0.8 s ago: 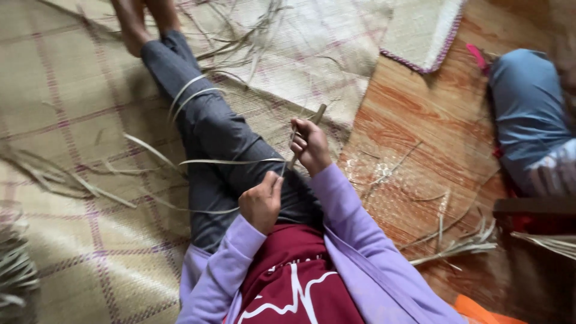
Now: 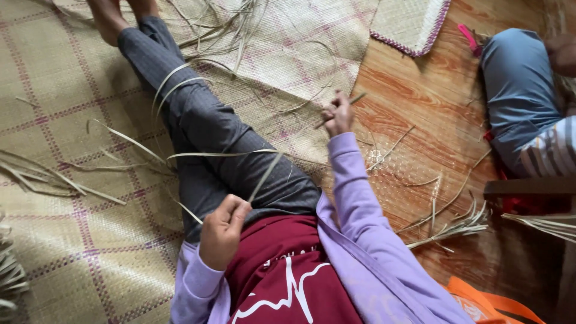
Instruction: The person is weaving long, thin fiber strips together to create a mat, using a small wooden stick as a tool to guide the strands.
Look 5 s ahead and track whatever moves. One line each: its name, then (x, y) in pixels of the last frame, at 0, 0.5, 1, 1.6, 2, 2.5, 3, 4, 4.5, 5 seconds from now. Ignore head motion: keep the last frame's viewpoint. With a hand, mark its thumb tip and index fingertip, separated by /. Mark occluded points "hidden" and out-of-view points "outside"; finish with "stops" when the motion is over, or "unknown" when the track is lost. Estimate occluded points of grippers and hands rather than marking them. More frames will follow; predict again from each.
small wooden stick: (341, 111) (273, 156) (287, 139) (333, 112) (270, 156) (282, 159) (347, 153) (294, 140) (343, 104) (271, 153)
long thin fiber strip: (268, 173) (267, 166) (281, 171) (280, 186) (272, 155) (263, 173) (263, 152) (279, 165) (252, 172) (263, 161)
left hand: (247, 206)/(248, 211) (269, 179)/(268, 182) (280, 184)/(277, 192) (244, 228)/(251, 231) (261, 175)/(264, 176) (250, 176)/(252, 178) (192, 161)/(194, 166) (270, 183)/(269, 190) (222, 215)/(227, 217) (264, 168)/(264, 170)
right hand: (339, 92)/(335, 91) (263, 167)/(269, 173) (274, 126)/(292, 143) (326, 94)/(331, 113) (276, 159)/(273, 163) (286, 156)/(293, 178) (358, 137)/(360, 162) (281, 123)/(291, 144) (333, 88)/(334, 105) (273, 158)/(281, 178)

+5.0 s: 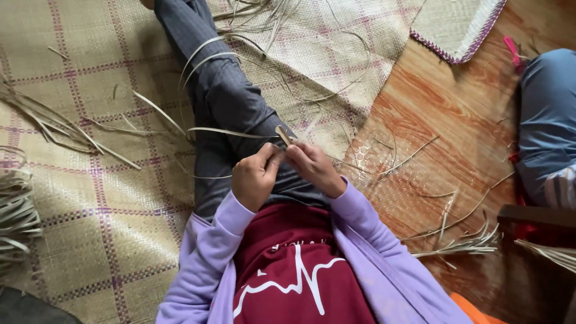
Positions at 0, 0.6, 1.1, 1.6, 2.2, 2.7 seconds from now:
small wooden stick: (288, 142) (322, 153) (392, 152) (349, 164) (335, 134) (372, 128)
long thin fiber strip: (280, 149) (283, 143) (293, 139) (324, 164) (316, 166) (232, 132)
left hand: (281, 155)/(280, 158) (253, 143)/(251, 148) (212, 132)/(208, 137) (312, 176)/(315, 170) (308, 183)/(304, 189) (197, 194)/(203, 195)
right hand: (290, 147)/(295, 168) (326, 141)/(336, 166) (416, 144)/(410, 163) (353, 163)/(322, 160) (330, 116)/(327, 142) (362, 114)/(360, 131)

